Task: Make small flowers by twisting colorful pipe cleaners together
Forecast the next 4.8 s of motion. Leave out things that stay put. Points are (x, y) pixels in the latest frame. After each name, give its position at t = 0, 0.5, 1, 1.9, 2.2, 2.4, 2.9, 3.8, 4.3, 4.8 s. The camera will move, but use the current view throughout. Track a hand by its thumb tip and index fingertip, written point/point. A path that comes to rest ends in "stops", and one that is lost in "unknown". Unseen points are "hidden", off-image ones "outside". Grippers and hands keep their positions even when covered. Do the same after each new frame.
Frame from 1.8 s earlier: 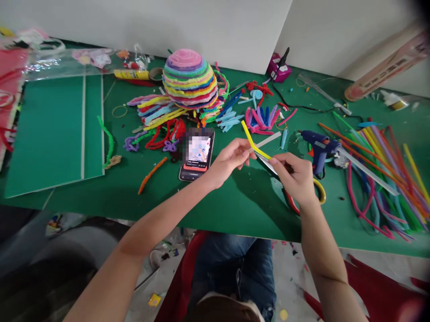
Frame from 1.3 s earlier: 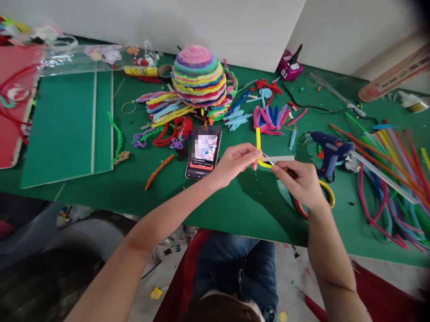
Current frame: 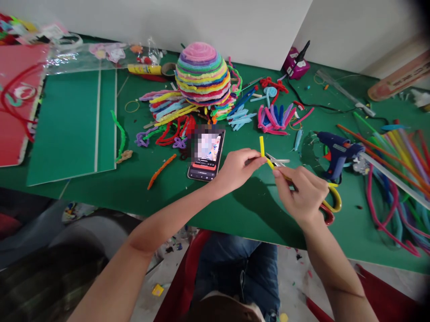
yellow pipe cleaner: (267, 161) (267, 159) (267, 162) (265, 155) (267, 156) (272, 166) (269, 190) (270, 160) (274, 162) (272, 164)
short translucent glue stick: (275, 161) (281, 156) (275, 166) (273, 156) (278, 155) (286, 168) (277, 200) (277, 164) (281, 165) (268, 165)
left hand: (268, 159)/(263, 168) (271, 153)/(256, 162) (264, 165)/(261, 165) (263, 158)/(259, 162) (264, 152)/(261, 163) (275, 164)/(263, 173) (269, 190)/(264, 193) (265, 165)/(269, 167) (268, 166)/(267, 166) (263, 165)/(265, 165)
right hand: (276, 174)/(272, 173) (273, 171)/(270, 173) (275, 171)/(271, 171) (272, 167)/(266, 161) (272, 167)/(269, 161) (274, 173)/(273, 169) (274, 189)/(270, 190) (275, 162)/(275, 158) (278, 166)/(277, 161) (273, 167)/(274, 162)

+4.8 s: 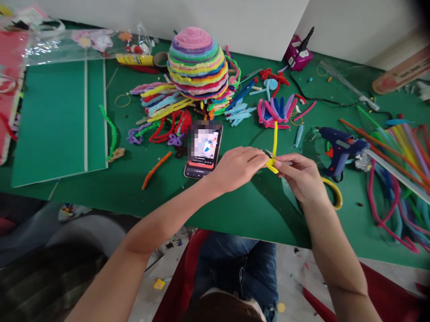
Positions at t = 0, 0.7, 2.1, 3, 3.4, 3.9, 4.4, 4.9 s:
yellow pipe cleaner: (272, 162) (285, 142) (275, 143) (293, 163) (295, 149) (293, 143) (296, 146) (294, 164)
right hand: (274, 164)/(275, 159) (271, 170)/(272, 166) (271, 169)/(269, 166) (266, 171)/(271, 165) (269, 167)/(280, 162) (274, 165)/(274, 161) (273, 168)/(274, 163) (273, 170)/(272, 165)

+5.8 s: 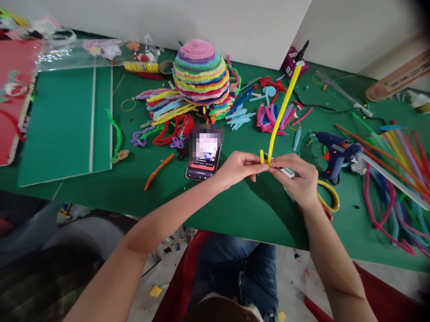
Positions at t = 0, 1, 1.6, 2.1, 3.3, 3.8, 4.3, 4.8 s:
yellow pipe cleaner: (273, 141) (270, 142) (267, 148) (274, 145) (276, 141) (278, 140) (277, 141) (273, 160)
short translucent glue stick: hidden hidden (274, 165) hidden hidden hidden hidden (282, 175)
left hand: (271, 169)/(270, 167) (273, 169)/(269, 169) (267, 175)/(273, 168) (266, 168)/(261, 166) (270, 170)/(264, 171) (270, 169)/(264, 171) (272, 171)/(265, 170) (275, 174)/(263, 174)
right hand: (270, 170)/(269, 166) (266, 173)/(269, 159) (265, 174)/(271, 156) (270, 167)/(274, 161) (267, 172)/(269, 166) (267, 171)/(268, 167) (268, 172)/(270, 165) (275, 174)/(269, 162)

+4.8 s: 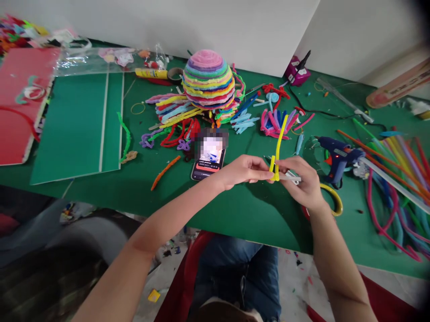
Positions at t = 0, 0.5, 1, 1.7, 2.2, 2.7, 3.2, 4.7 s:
yellow pipe cleaner: (277, 163) (271, 156) (270, 161) (272, 166) (275, 159) (266, 197) (262, 204) (263, 187)
short translucent glue stick: (286, 177) (278, 150) (276, 162) (278, 167) (284, 158) (273, 204) (268, 212) (265, 178)
left hand: (279, 176)/(267, 176) (268, 154)/(261, 159) (266, 164)/(262, 168) (266, 169)/(262, 171) (274, 160)/(264, 162) (263, 199)/(260, 198) (261, 205)/(258, 202) (273, 161)/(274, 165)
right hand: (278, 176)/(273, 165) (279, 170)/(275, 166) (285, 171)/(280, 171) (279, 167)/(279, 169) (277, 166)/(274, 165) (275, 195)/(273, 199) (265, 200)/(261, 191) (264, 182)/(260, 186)

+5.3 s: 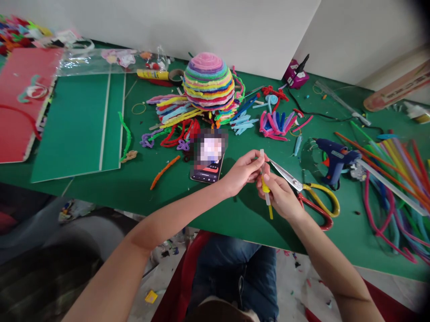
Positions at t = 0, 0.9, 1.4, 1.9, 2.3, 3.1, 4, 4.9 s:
yellow pipe cleaner: (265, 186) (278, 178) (272, 170) (277, 177) (279, 169) (286, 165) (287, 175) (283, 168)
short translucent glue stick: (264, 174) (270, 178) (270, 178) (270, 178) (263, 172) (270, 160) (274, 169) (274, 169)
left hand: (268, 156)/(268, 162) (260, 155)/(255, 134) (270, 168)/(274, 165) (270, 168)/(271, 165) (253, 167)/(259, 165) (261, 161)/(264, 162) (265, 168)/(269, 170) (268, 170)/(273, 169)
right hand: (264, 173)/(257, 186) (276, 169)/(276, 170) (271, 169)/(273, 168) (276, 167)/(274, 166) (285, 161)/(283, 161) (290, 160)/(291, 158) (287, 171)/(286, 167) (289, 169)/(291, 160)

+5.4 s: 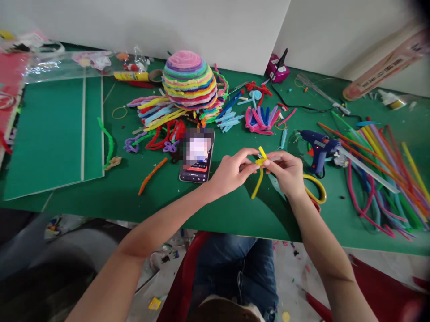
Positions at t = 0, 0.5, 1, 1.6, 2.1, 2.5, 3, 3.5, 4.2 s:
yellow pipe cleaner: (261, 164) (258, 158) (253, 167) (260, 174) (257, 167) (258, 165) (255, 176) (251, 176) (252, 174)
short translucent glue stick: (264, 161) (263, 152) (262, 167) (261, 183) (252, 158) (251, 157) (253, 164) (255, 166) (252, 164)
left hand: (260, 166)/(261, 158) (254, 154)/(253, 168) (246, 172)/(249, 175) (258, 172)/(254, 171) (256, 159)/(257, 158) (255, 162)/(254, 165) (260, 171)/(255, 172) stops
right hand: (262, 163)/(263, 157) (261, 168)/(254, 167) (254, 174)/(253, 173) (258, 172)/(260, 170) (255, 167)/(255, 166) (255, 165)/(257, 163) (255, 179)/(255, 174) (260, 179)/(256, 177) (254, 175)/(253, 173)

